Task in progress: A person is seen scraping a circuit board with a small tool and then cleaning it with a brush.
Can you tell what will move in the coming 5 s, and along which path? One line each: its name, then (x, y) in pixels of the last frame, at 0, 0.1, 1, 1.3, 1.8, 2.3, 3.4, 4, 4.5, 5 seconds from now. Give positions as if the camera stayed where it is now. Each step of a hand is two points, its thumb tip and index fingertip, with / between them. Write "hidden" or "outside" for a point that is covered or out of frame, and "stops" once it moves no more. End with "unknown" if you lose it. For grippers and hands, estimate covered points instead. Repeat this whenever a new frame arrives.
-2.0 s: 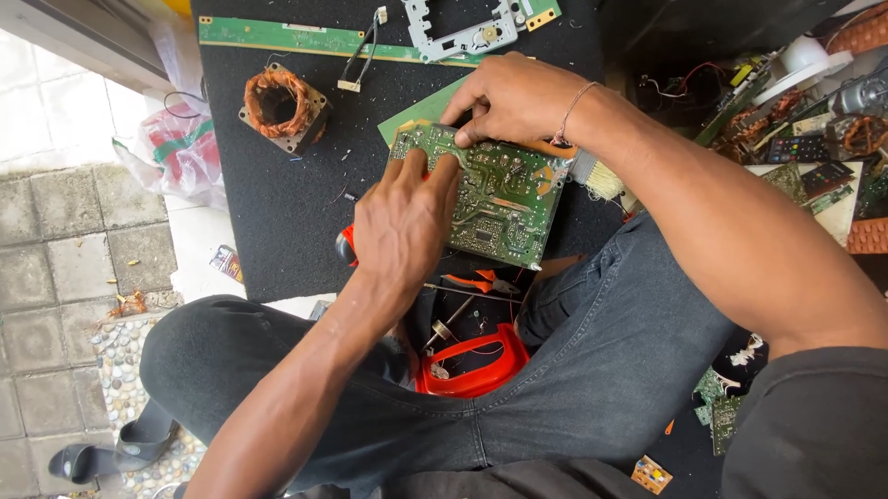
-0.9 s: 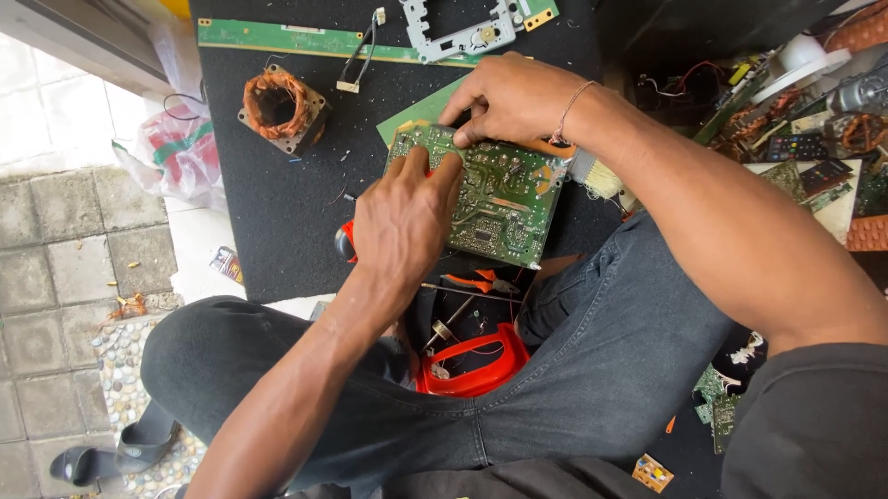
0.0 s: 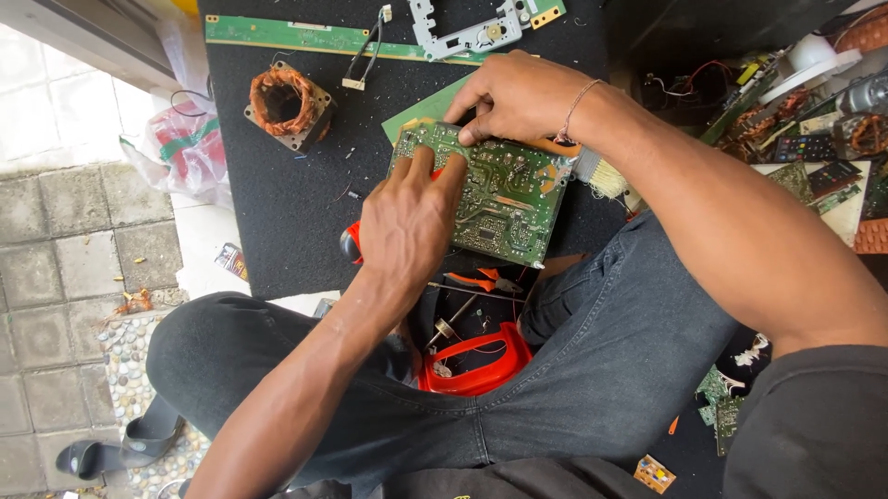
red and black handled scraping tool: (351, 243) (349, 238) (349, 240) (351, 241) (350, 240) (342, 233) (338, 221) stops
left hand: (456, 176)/(445, 174) (458, 170)/(444, 174) (463, 172)/(446, 172) (454, 176)/(447, 176) (449, 176)/(444, 172) (453, 160)/(435, 164) stops

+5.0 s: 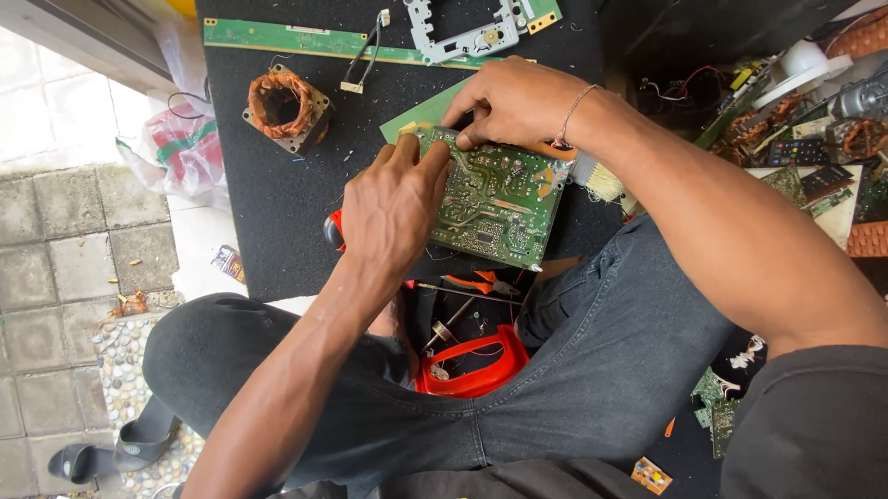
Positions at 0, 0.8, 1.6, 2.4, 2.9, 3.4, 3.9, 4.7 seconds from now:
left hand: (448, 162)/(430, 165) (453, 163)/(435, 162) (453, 164)/(433, 166) (449, 162)/(432, 164) (429, 173)/(434, 156) (445, 160)/(433, 162) (450, 164)/(433, 165) (443, 165)/(434, 168)

